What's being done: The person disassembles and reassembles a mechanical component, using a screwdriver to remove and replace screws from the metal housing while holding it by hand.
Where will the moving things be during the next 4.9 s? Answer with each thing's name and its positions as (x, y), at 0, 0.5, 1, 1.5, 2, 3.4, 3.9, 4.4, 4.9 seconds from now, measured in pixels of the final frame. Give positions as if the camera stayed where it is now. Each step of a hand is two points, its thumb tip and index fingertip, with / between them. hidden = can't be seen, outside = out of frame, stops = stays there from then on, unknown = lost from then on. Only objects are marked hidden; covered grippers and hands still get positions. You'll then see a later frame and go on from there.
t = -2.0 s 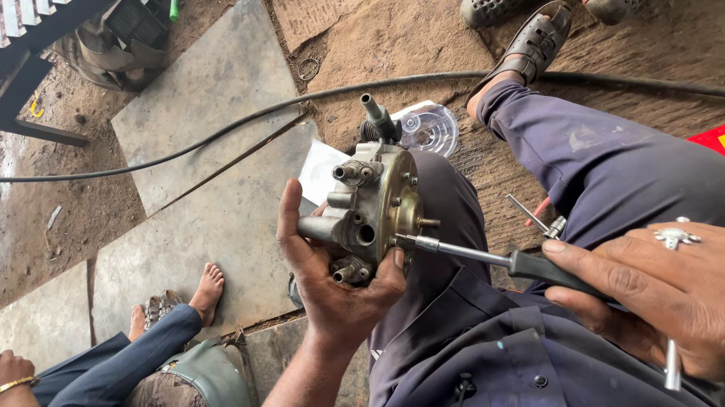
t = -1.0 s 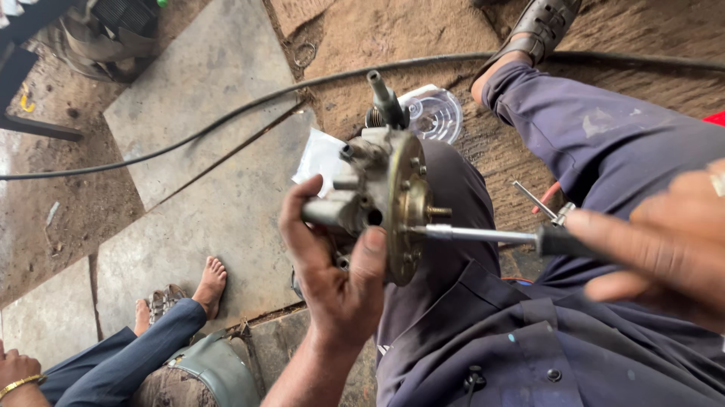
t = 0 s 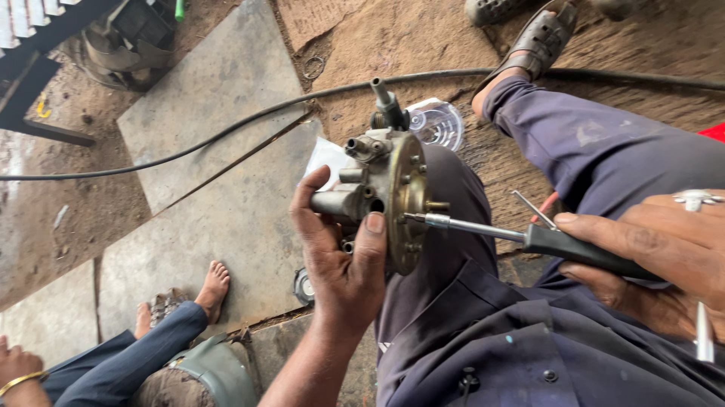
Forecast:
metal housing with round brass cover: (379, 198) (380, 198) (397, 202) (407, 200) (385, 184) (388, 198) (379, 194) (384, 194) (395, 204)
black-handled screwdriver with metal crossbar: (546, 241) (543, 245) (575, 237) (599, 269) (575, 237) (540, 246) (540, 258) (537, 244) (546, 248)
left hand: (374, 217)/(324, 171) (371, 219)/(320, 171) (402, 232)/(344, 186) (412, 246)/(352, 199) (370, 207)/(320, 162) (364, 222)/(317, 178) (354, 212)/(314, 168) (360, 214)/(316, 167) (386, 244)/(331, 198)
right hand: (575, 286)/(557, 224) (583, 279)/(565, 227) (669, 256)/(630, 208) (674, 229)/(644, 231) (608, 286)/(616, 225) (582, 278)/(580, 241) (569, 288)/(581, 248) (572, 273)/(567, 224) (605, 226)/(592, 246)

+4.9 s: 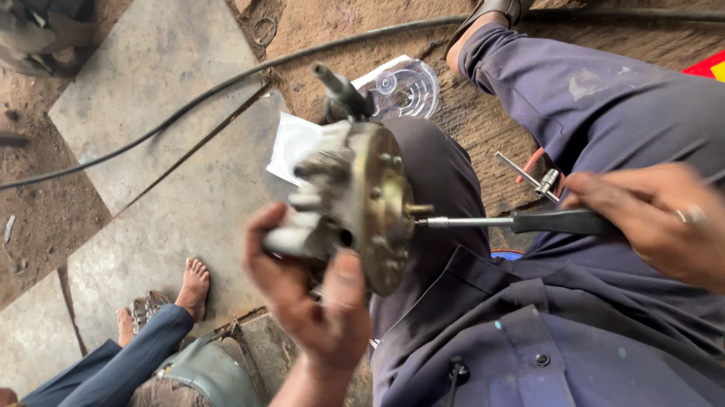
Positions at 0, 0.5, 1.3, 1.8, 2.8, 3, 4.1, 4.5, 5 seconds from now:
metal housing with round brass cover: (353, 203) (346, 190) (345, 191) (354, 183) (351, 193) (351, 191) (352, 192) (353, 192) (359, 195)
black-handled screwdriver with metal crossbar: (531, 222) (533, 236) (523, 227) (539, 212) (535, 181) (535, 176) (538, 178) (544, 174) (562, 159)
left hand: (348, 252)/(281, 205) (323, 220)/(266, 174) (318, 215)/(266, 168) (326, 214)/(278, 172) (335, 223)/(277, 176) (339, 221)/(279, 174) (339, 222)/(280, 175) (342, 224)/(282, 176) (357, 229)/(291, 180)
right hand: (591, 193)/(579, 214) (564, 268)/(573, 225) (563, 257)/(558, 206) (577, 243)/(575, 205) (568, 206)/(592, 147) (572, 210)/(592, 141) (582, 213)/(584, 152) (588, 200)/(604, 144) (622, 128)/(636, 165)

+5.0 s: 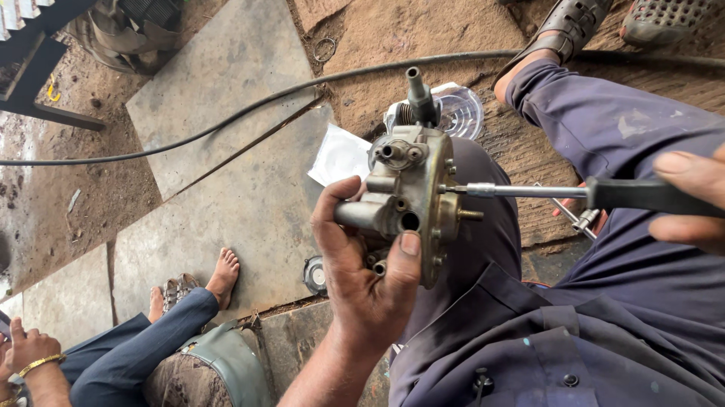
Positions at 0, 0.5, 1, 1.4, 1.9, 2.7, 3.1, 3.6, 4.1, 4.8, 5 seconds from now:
metal housing with round brass cover: (412, 203) (445, 204) (417, 199) (419, 200) (426, 203) (398, 199) (393, 192) (400, 199) (437, 209) (416, 201) (420, 201)
black-handled screwdriver with metal crossbar: (607, 193) (640, 220) (627, 218) (606, 213) (615, 209) (620, 210) (576, 277) (573, 279) (577, 273) (577, 294) (583, 290)
left hand: (406, 236)/(349, 182) (446, 259)/(387, 211) (414, 234)/(358, 186) (418, 235)/(360, 186) (421, 241)/(367, 188) (382, 214)/(337, 170) (360, 202)/(331, 163) (375, 210)/(337, 167) (423, 242)/(368, 189) (404, 219)/(354, 175) (406, 219)/(356, 175)
right hand: (676, 170)/(687, 210) (686, 169)/(672, 226) (656, 232)/(674, 201) (644, 250)/(671, 194) (677, 183)/(673, 218) (670, 255)/(666, 209) (606, 317)/(619, 264) (612, 303)/(614, 260) (626, 306)/(619, 268) (605, 325)/(619, 276) (610, 321)/(629, 279)

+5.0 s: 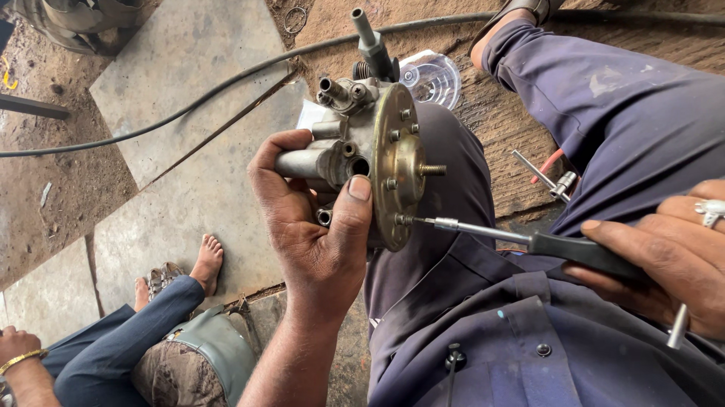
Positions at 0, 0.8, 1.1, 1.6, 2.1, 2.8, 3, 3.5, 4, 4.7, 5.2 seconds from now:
metal housing with round brass cover: (370, 162) (379, 144) (384, 133) (392, 159) (373, 154) (380, 155) (381, 153) (374, 156) (370, 153) (368, 161) (367, 165)
black-handled screwdriver with metal crossbar: (549, 245) (555, 218) (563, 216) (564, 228) (561, 232) (570, 238) (573, 233) (580, 224) (563, 210) (567, 122) (570, 134)
left hand: (356, 181)/(302, 140) (373, 143)/(314, 99) (368, 116)/(321, 80) (393, 185)/(325, 133) (359, 166)/(303, 114) (372, 171)/(311, 117) (376, 169)/(311, 119) (364, 176)/(306, 135) (356, 180)/(298, 134) (349, 195)/(291, 148) (348, 200)/(291, 149)
right hand: (577, 274)/(592, 229) (628, 203)/(598, 204) (603, 248)/(600, 197) (612, 196)/(592, 236) (592, 265)/(587, 222) (612, 276)/(609, 215) (632, 240)/(617, 207) (662, 221)/(632, 215) (636, 175)/(604, 185) (595, 162)/(617, 86) (634, 161)/(629, 105)

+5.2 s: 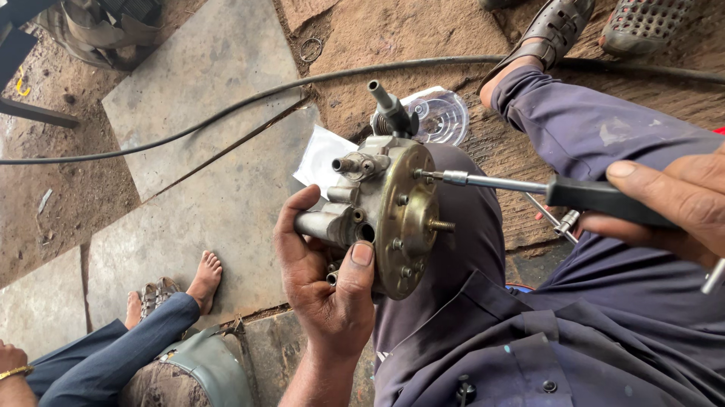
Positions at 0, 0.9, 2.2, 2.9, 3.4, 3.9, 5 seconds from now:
black-handled screwdriver with metal crossbar: (568, 193) (570, 178) (574, 189) (586, 218) (596, 205) (582, 205) (586, 196)
left hand: (360, 245)/(309, 192) (365, 243)/(309, 189) (356, 252)/(302, 192) (374, 265)/(317, 212) (355, 249)/(307, 195) (355, 249)/(305, 194) (377, 259)/(321, 205)
right hand: (626, 223)/(622, 175) (609, 190)/(609, 188) (649, 185)/(640, 165) (653, 181)/(635, 239) (631, 232)/(639, 205) (613, 221)/(619, 196) (645, 166)/(639, 196)

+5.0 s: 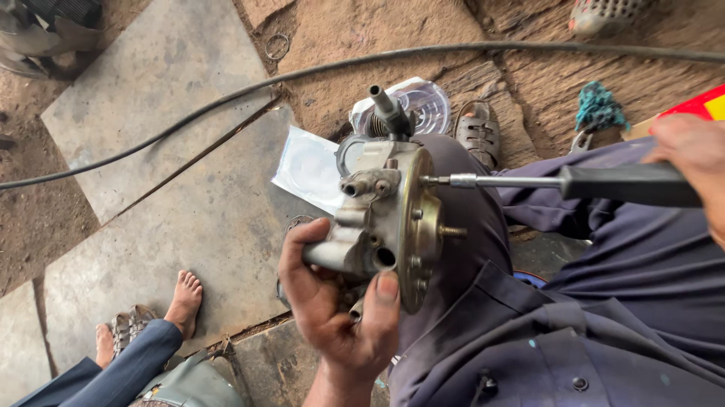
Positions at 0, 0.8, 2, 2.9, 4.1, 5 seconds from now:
metal housing with round brass cover: (387, 220) (372, 218) (378, 215) (397, 219) (379, 216) (406, 219)
black-handled screwdriver with metal crossbar: (582, 183) (550, 272) (563, 259) (576, 254) (561, 270) (570, 256)
left hand: (383, 274)/(316, 221) (352, 245)/(298, 200) (363, 240)/(305, 193) (392, 252)/(327, 207) (366, 241)/(302, 192) (412, 250)/(341, 204)
right hand: (640, 149)/(635, 178) (593, 307)/(604, 250) (630, 236)/(615, 250) (614, 228)/(607, 243) (602, 297)/(604, 257) (625, 233)/(607, 255)

